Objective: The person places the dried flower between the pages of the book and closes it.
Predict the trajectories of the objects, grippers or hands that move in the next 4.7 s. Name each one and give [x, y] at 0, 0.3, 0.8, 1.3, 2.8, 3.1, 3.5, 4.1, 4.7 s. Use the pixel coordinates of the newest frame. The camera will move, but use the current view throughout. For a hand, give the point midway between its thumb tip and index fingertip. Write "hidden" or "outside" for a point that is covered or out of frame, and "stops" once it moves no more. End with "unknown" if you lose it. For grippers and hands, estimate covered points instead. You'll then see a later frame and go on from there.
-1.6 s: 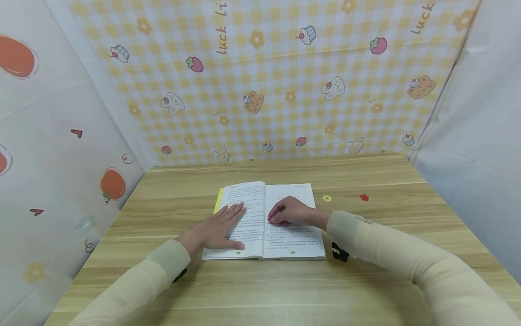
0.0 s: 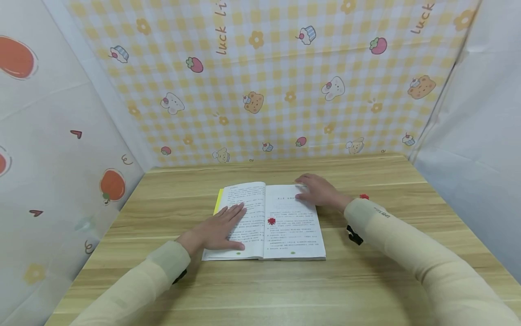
right hand: [294, 189] [296, 187] [298, 188] [299, 188] [285, 218] [271, 221] [262, 231] [252, 238] [250, 240]

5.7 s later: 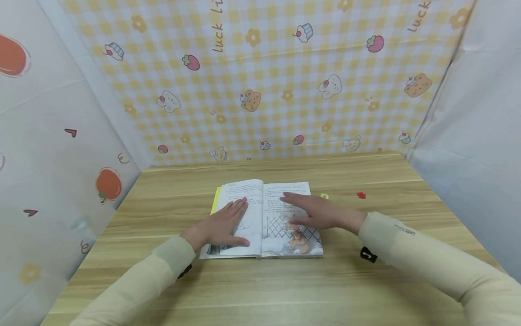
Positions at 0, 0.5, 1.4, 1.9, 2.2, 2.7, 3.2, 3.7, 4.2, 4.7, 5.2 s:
red dried flower: [361, 195] [361, 195] [361, 195] [360, 194] [360, 194] [361, 195] [360, 192] [335, 190] [305, 197] [283, 206] [272, 215]
right hand: [282, 212] [326, 196] [364, 191] [359, 193] [359, 195] [360, 197] [357, 192] [332, 189] [303, 198] [281, 206] [269, 215]

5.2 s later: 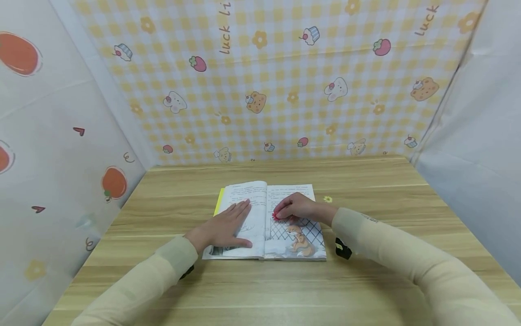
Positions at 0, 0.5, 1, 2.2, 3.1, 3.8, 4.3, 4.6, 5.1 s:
right hand: [272, 216] [271, 219] [274, 215] [300, 191] [300, 191] [311, 179] [313, 190] [307, 192] [288, 204]

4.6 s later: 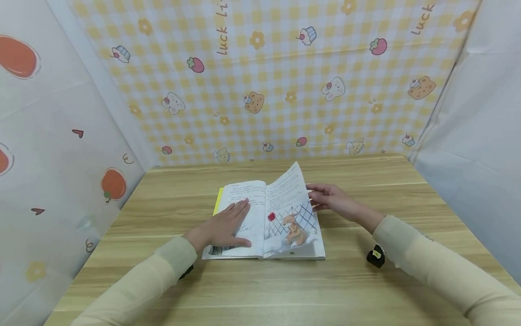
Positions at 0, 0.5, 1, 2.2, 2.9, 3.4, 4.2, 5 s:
right hand: [305, 192] [287, 204] [268, 224] [253, 237] unknown

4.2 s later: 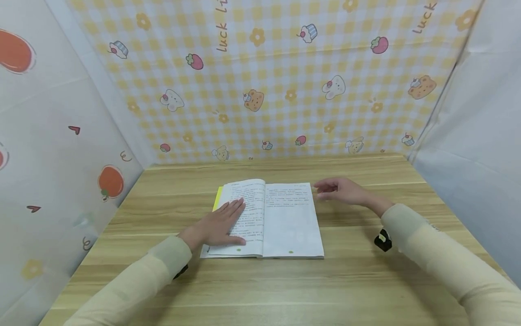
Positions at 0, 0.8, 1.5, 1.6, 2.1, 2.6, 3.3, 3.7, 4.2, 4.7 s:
yellow dried flower: [326, 197] [326, 197] [325, 196] [325, 196] [326, 198] [327, 196] [309, 197] [289, 207] [272, 215] [271, 216]
right hand: [314, 192] [325, 195] [323, 196] [323, 197] [324, 198] [325, 194] [305, 196] [285, 205] [268, 213] [266, 215]

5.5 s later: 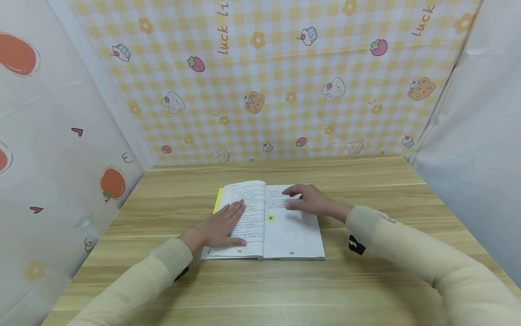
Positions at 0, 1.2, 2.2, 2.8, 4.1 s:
book with yellow cover: [265, 221] [265, 221] [265, 217] [270, 215] [291, 215]
left hand: [243, 225] [232, 218] [213, 195] [233, 185] [300, 191]
right hand: [282, 201] [307, 211] stops

